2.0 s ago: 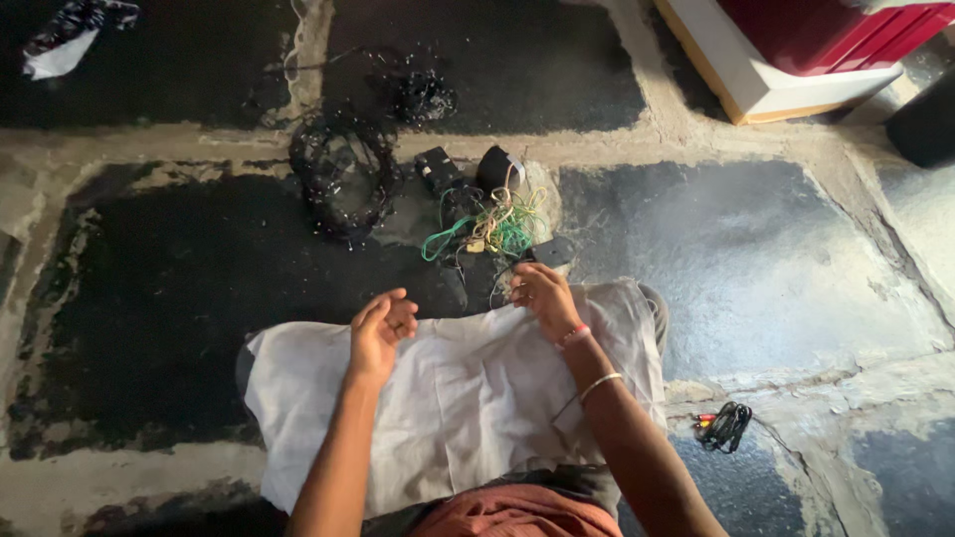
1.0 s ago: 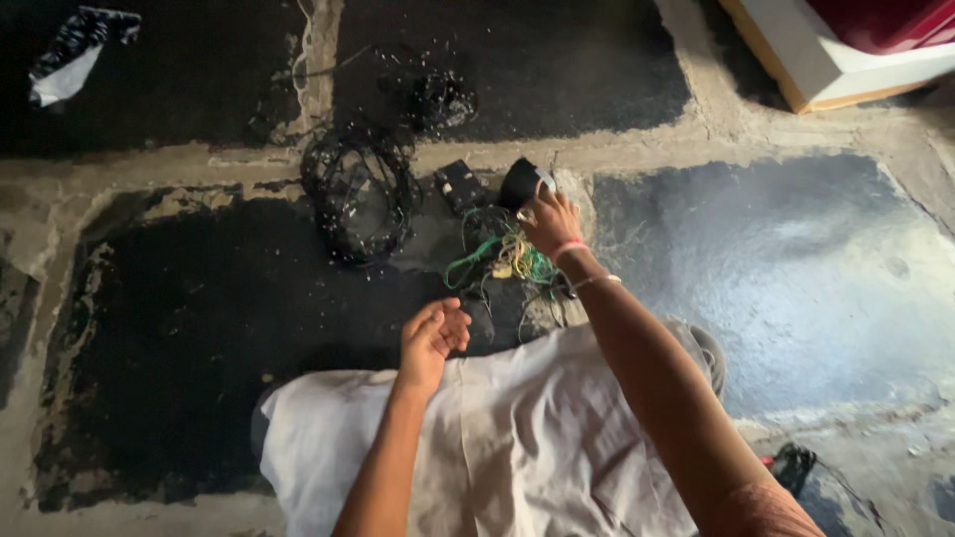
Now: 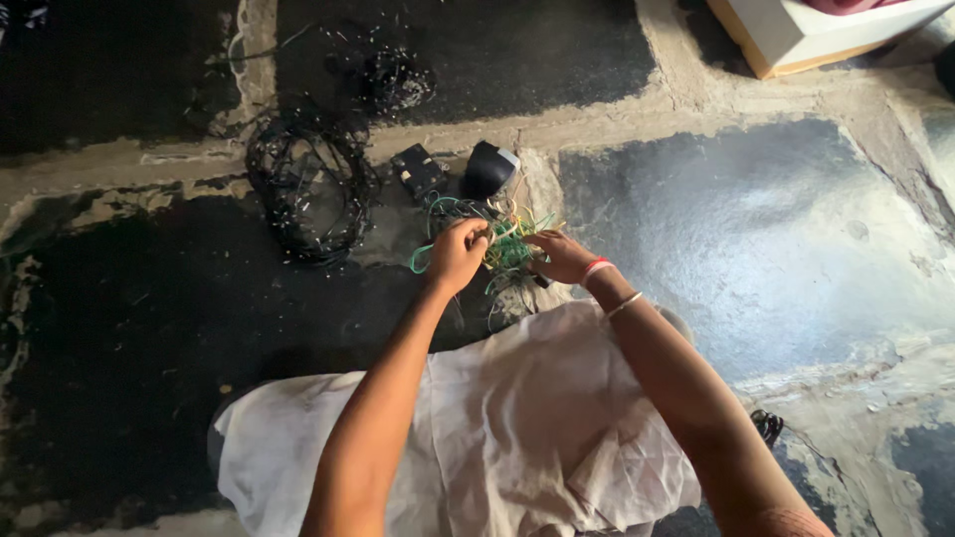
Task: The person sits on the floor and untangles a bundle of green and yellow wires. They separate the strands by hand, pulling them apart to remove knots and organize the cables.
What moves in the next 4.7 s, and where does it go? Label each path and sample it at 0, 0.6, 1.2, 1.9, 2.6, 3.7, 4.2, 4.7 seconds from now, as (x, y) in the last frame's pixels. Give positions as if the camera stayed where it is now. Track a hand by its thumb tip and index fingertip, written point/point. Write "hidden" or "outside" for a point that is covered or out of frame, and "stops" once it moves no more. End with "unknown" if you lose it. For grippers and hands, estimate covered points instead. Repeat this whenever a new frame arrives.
yellow-green twisted wire with yellow plug: (510, 243) (512, 253) (517, 246) (532, 225) (536, 231) (528, 232) (512, 234) (461, 218)
tangled green wire: (430, 254) (451, 247) (446, 251) (445, 247) (481, 270) (463, 276) (466, 277) (463, 287)
pale pink wire: (500, 218) (500, 218) (469, 256) (470, 248) (464, 229) (464, 233) (465, 230) (459, 240)
black power adapter: (559, 279) (559, 279) (555, 275) (551, 271) (544, 265) stops
left hand: (482, 241)/(482, 227) (484, 292)/(465, 254) (433, 289)/(431, 271) (510, 267)/(529, 237) (457, 281)/(462, 274) (487, 271)/(485, 247) (474, 263)/(471, 243) (464, 261)/(465, 247)
right hand: (530, 266)/(524, 238) (543, 247)/(531, 233) (566, 217)/(565, 211) (541, 221)/(543, 215) (586, 198)/(594, 197) (573, 204)/(579, 199) (535, 232)/(537, 210) (493, 288)/(488, 249)

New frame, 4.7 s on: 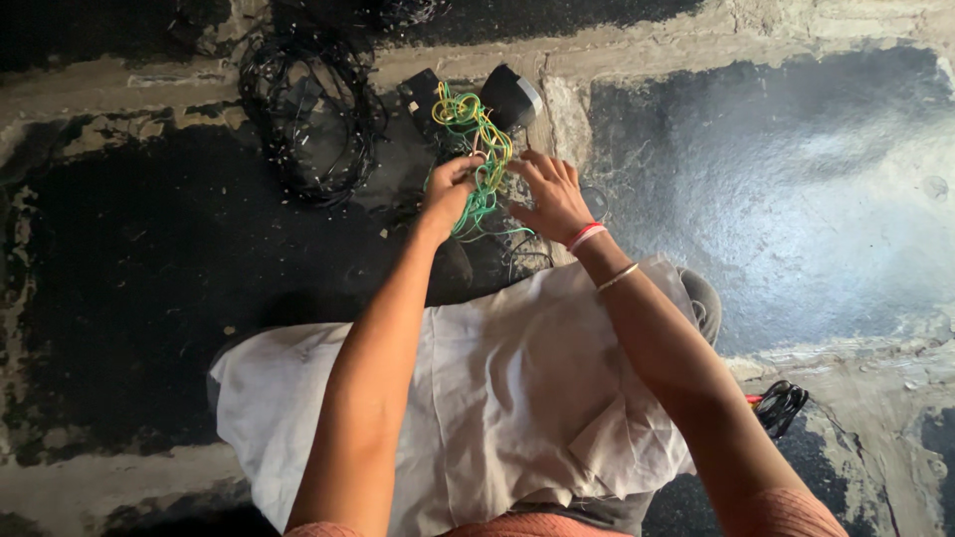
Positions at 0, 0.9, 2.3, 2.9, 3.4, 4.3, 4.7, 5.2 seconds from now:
yellow-green twisted wire with yellow plug: (477, 131) (497, 137) (501, 134) (489, 133) (504, 149) (537, 152) (534, 150) (489, 181)
tangled green wire: (477, 209) (460, 188) (466, 193) (468, 197) (464, 209) (443, 217) (426, 281) (426, 281)
pale pink wire: (476, 155) (483, 160) (468, 142) (472, 146) (481, 157) (476, 161) (450, 203) (450, 203)
left hand: (481, 177)/(483, 161) (509, 203)/(500, 177) (456, 187)/(452, 178) (459, 193)/(456, 185) (458, 198)/(457, 184) (483, 201)/(473, 187) (471, 175)/(484, 158) (428, 182)/(417, 154)
right hand: (511, 212)/(508, 166) (539, 162)/(539, 150) (553, 154)/(561, 143) (501, 192)/(502, 159) (505, 196)/(504, 194) (556, 136)/(552, 137) (604, 136)/(587, 138) (558, 183)/(529, 173)

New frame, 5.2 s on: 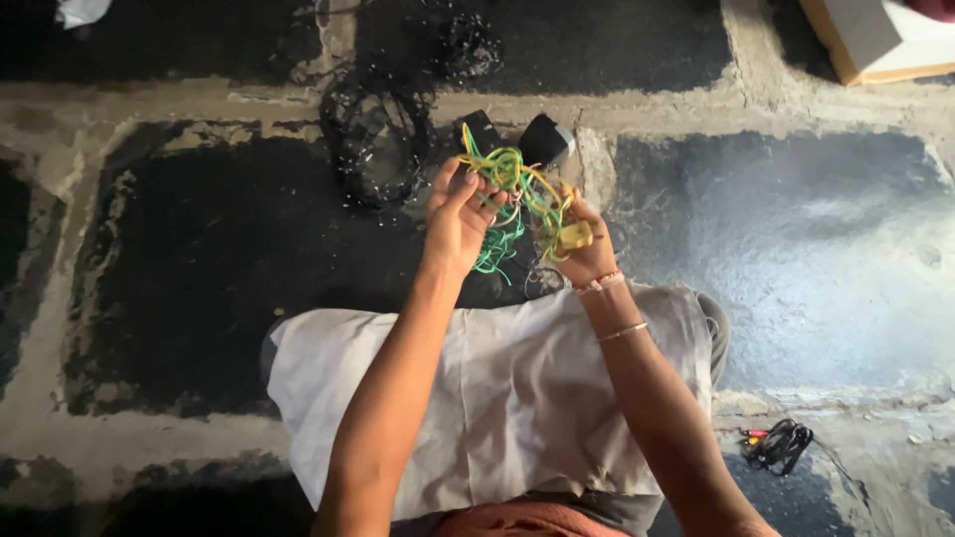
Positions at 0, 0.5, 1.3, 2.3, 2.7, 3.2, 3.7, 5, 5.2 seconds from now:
yellow-green twisted wire with yellow plug: (519, 186) (486, 212) (473, 252) (474, 267) stops
left hand: (470, 179)/(462, 158) (424, 228)/(422, 219) (426, 289)/(429, 265) (499, 276)/(500, 274) (486, 284)/(483, 269) (487, 291)/(486, 278) (483, 288)/(483, 269) (498, 297)/(490, 289) (491, 289)/(487, 288)
right hand: (578, 195)/(553, 185) (594, 192)/(547, 191) (540, 255)/(526, 220) (514, 284)/(513, 229) (497, 291)/(502, 237) (495, 292)/(501, 247) (501, 283)/(501, 249) (513, 269)/(508, 257) (514, 266)/(518, 250)

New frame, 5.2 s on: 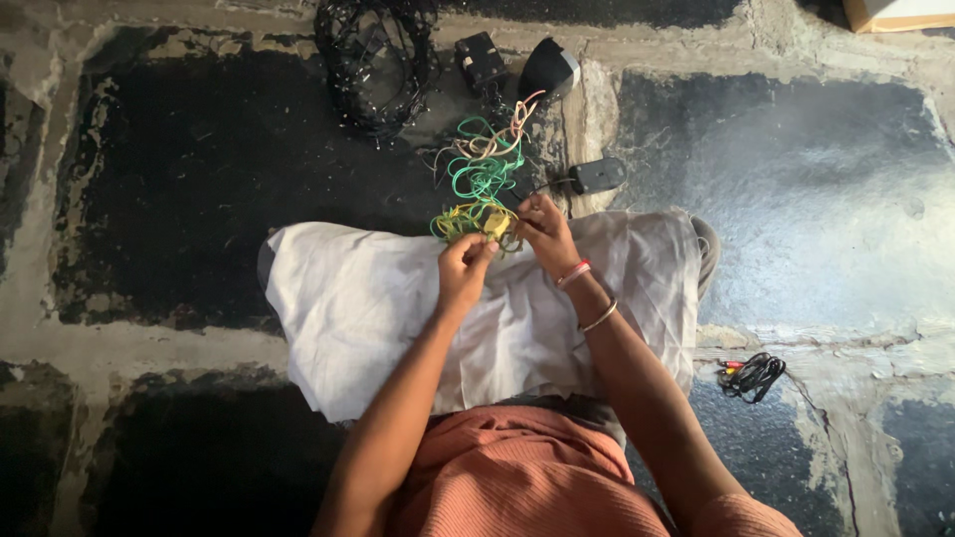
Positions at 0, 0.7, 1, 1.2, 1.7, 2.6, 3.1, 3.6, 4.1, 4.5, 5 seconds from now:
yellow-green twisted wire with yellow plug: (475, 224) (467, 216) (469, 219) (469, 222) (477, 215) (485, 217) (485, 216) (487, 221) (490, 218) stops
left hand: (495, 244)/(491, 244) (479, 242)/(477, 238) (487, 246)/(487, 242) (477, 240)/(483, 239) (481, 243)/(469, 228) (493, 247)/(487, 226) (493, 247)/(490, 233) (482, 242)/(496, 248) (479, 240)/(481, 234) (488, 249)/(491, 243) (490, 245)/(494, 251)
right hand: (516, 225)/(521, 210) (506, 238)/(502, 207) (502, 248)/(496, 221) (507, 240)/(497, 219) (516, 230)/(512, 214) (520, 233)/(515, 226) (514, 237)/(505, 231) (503, 243)/(493, 232) (504, 244)/(503, 235) (497, 256)/(492, 242) (496, 257)/(505, 242)

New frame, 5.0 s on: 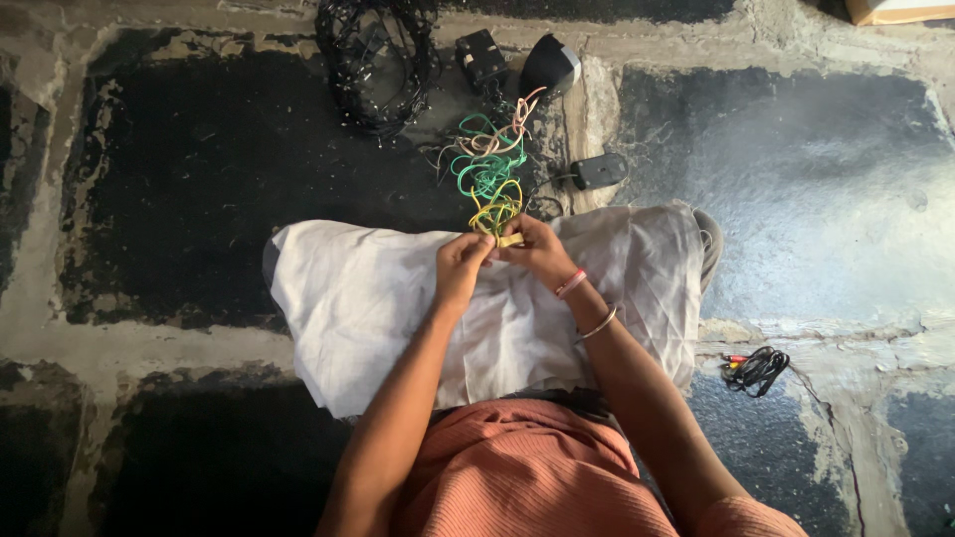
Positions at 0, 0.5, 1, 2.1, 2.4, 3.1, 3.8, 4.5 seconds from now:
yellow-green twisted wire with yellow plug: (495, 213) (491, 214) (490, 220) (488, 223) (484, 223) (473, 218) (477, 223) (477, 225)
left hand: (490, 239)/(494, 246) (484, 239)/(486, 247) (477, 236)/(481, 247) (480, 242)/(475, 232) (485, 243)/(481, 229) (490, 249)/(485, 231) (488, 243)/(488, 234) (473, 240)/(477, 231)
right hand: (496, 252)/(504, 237) (517, 238)/(517, 220) (532, 226)/(516, 208) (527, 216)/(530, 207) (522, 216)/(513, 214) (496, 240)/(499, 231) (516, 228)/(512, 226) (514, 228)/(505, 226)

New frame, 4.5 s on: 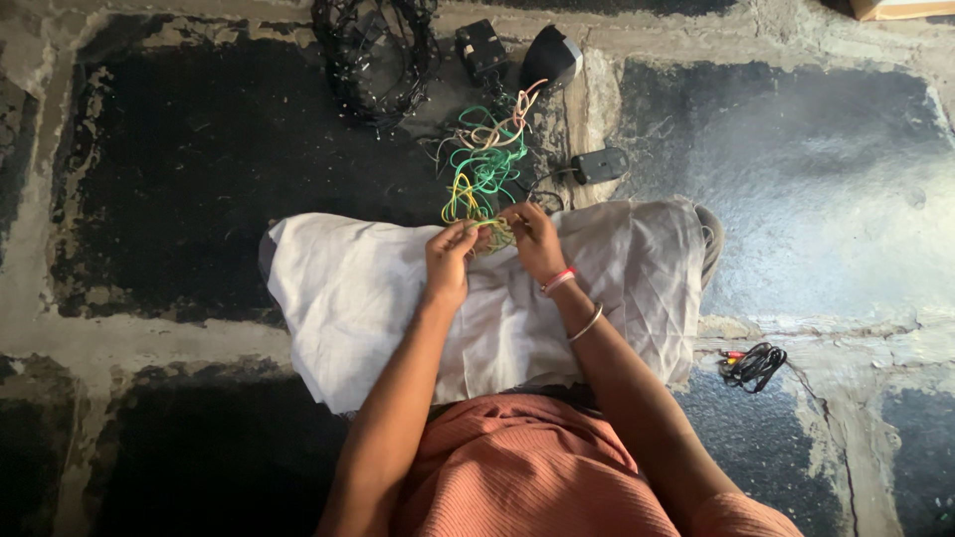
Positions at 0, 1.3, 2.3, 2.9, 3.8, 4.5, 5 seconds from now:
yellow-green twisted wire with yellow plug: (477, 216) (480, 214) (476, 213) (482, 221) (503, 212) (499, 204) (482, 205)
left hand: (473, 232)/(477, 222) (478, 232)/(477, 218) (490, 237)/(485, 228) (458, 226)/(457, 222) (452, 226)/(456, 214) (460, 229)/(458, 214) (468, 233)/(475, 219)
right hand: (515, 220)/(506, 217) (504, 231)/(504, 214) (489, 242)/(492, 225) (517, 216)/(516, 209) (551, 206)/(563, 173) (516, 219)/(514, 211) (500, 229)/(494, 213)

